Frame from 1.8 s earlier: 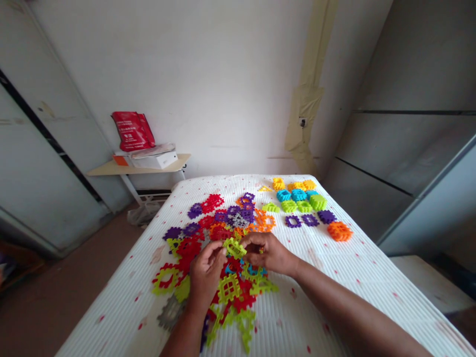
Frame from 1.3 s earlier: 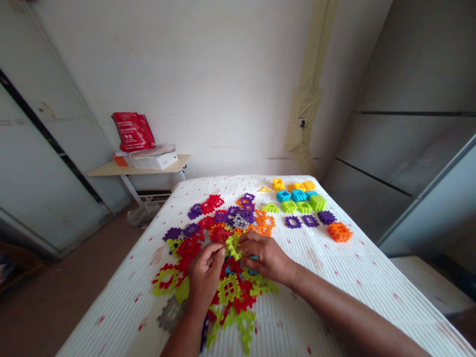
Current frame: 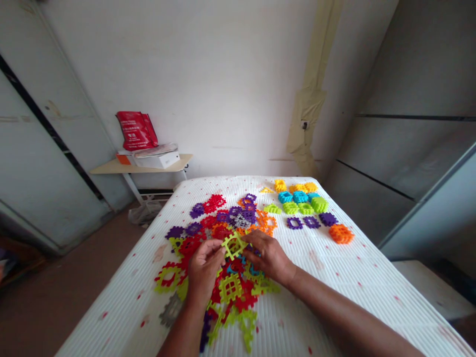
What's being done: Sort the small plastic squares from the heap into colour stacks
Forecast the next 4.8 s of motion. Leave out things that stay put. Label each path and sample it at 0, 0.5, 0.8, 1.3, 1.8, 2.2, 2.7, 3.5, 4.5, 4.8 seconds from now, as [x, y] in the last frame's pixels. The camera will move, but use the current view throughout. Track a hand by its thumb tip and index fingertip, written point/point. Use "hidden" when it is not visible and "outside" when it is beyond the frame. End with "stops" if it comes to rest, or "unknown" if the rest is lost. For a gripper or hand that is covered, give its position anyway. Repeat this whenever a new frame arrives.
green square frame tile: [234, 246] [241, 244] [306, 207] [317, 203] stops
left hand: [226, 248]/[221, 245] [228, 249]/[222, 241] [227, 247]/[221, 240] [229, 248]/[223, 241] [230, 248]/[223, 241] [226, 247]/[223, 242] [226, 251]/[228, 248] [283, 289]/[288, 282] [218, 250]/[219, 257] [192, 244]/[196, 247]
right hand: [244, 252]/[240, 243] [247, 250]/[249, 239] [300, 211]/[301, 204] [312, 210]/[314, 205] [312, 211]/[312, 206] [305, 212]/[303, 207] [257, 238]/[256, 240] [238, 245]/[234, 251] [270, 222]/[266, 220] [276, 249]/[267, 242]

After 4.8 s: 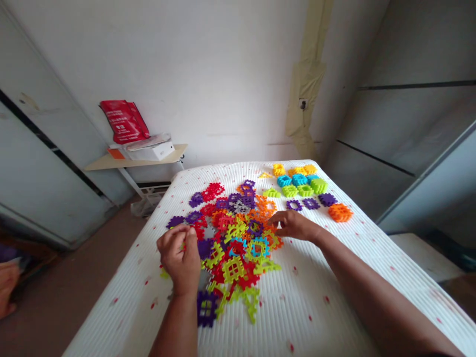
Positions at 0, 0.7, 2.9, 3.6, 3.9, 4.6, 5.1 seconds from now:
green square tile with round hole: [272, 240] [276, 233] hidden hidden hidden hidden [320, 182]
right hand: [277, 232]/[268, 225] [285, 242]/[273, 226] unknown

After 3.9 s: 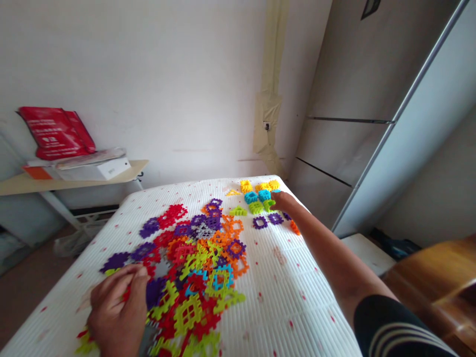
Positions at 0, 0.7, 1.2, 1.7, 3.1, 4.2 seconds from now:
green triangle tile: hidden hidden hidden [213, 248] [252, 239] [255, 243]
right hand: [273, 209]/[272, 200] [270, 209]/[270, 199] [255, 227]/[252, 224] [211, 261]/[216, 249] [264, 235]/[256, 229] [257, 237]/[249, 234]

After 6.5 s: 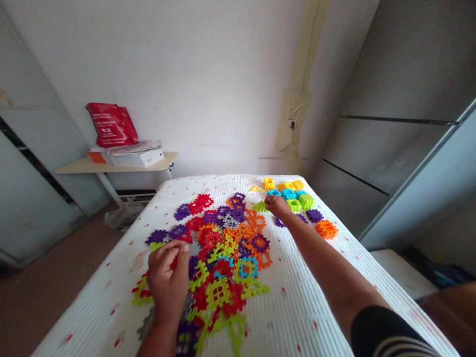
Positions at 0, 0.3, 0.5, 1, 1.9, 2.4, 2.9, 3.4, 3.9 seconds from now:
blue square frame tile: [246, 269] [246, 269] [246, 269] [246, 269] [247, 271] [246, 270] [257, 244] [273, 231] [278, 239]
right hand: [270, 207]/[266, 206] [269, 207]/[265, 206] [269, 206]/[265, 204] [268, 233]/[262, 236] [260, 276]/[255, 268] [259, 276]/[254, 273] [266, 237]/[262, 240] [283, 231]/[278, 233] [284, 242]/[276, 233]

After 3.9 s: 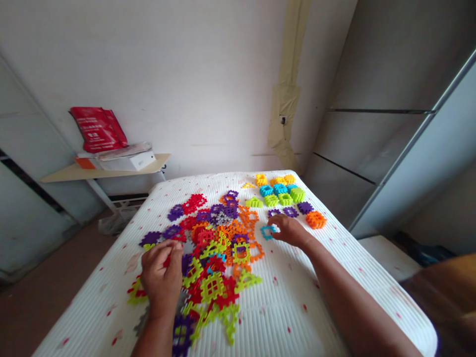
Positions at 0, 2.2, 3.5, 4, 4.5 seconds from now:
blue square frame tile: [269, 232] hidden [279, 188] stops
left hand: [178, 247]/[180, 247] [132, 256]/[131, 260] [141, 263]/[145, 260] [147, 257]/[146, 253] [155, 248]/[147, 254]
right hand: [275, 235]/[267, 227] [268, 188]/[257, 180] [258, 245]/[252, 246] stops

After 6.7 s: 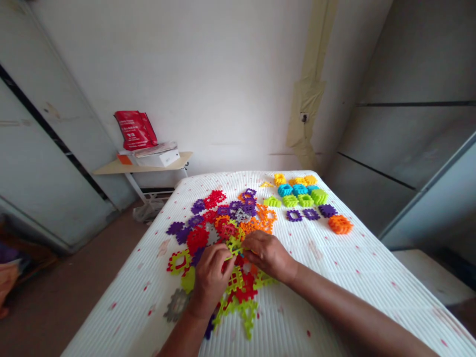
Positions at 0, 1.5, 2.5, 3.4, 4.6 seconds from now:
green triangle tile: [234, 253] [272, 200] stops
green square tile with heart hole: [178, 262] [178, 262] [178, 262] [180, 262] [184, 251]
left hand: [232, 256]/[233, 258] [214, 251]/[217, 247] [160, 250]/[163, 248] [176, 259]/[173, 261] [181, 250]/[178, 247]
right hand: [244, 252]/[244, 254] [279, 200]/[277, 200] [281, 238]/[281, 243] stops

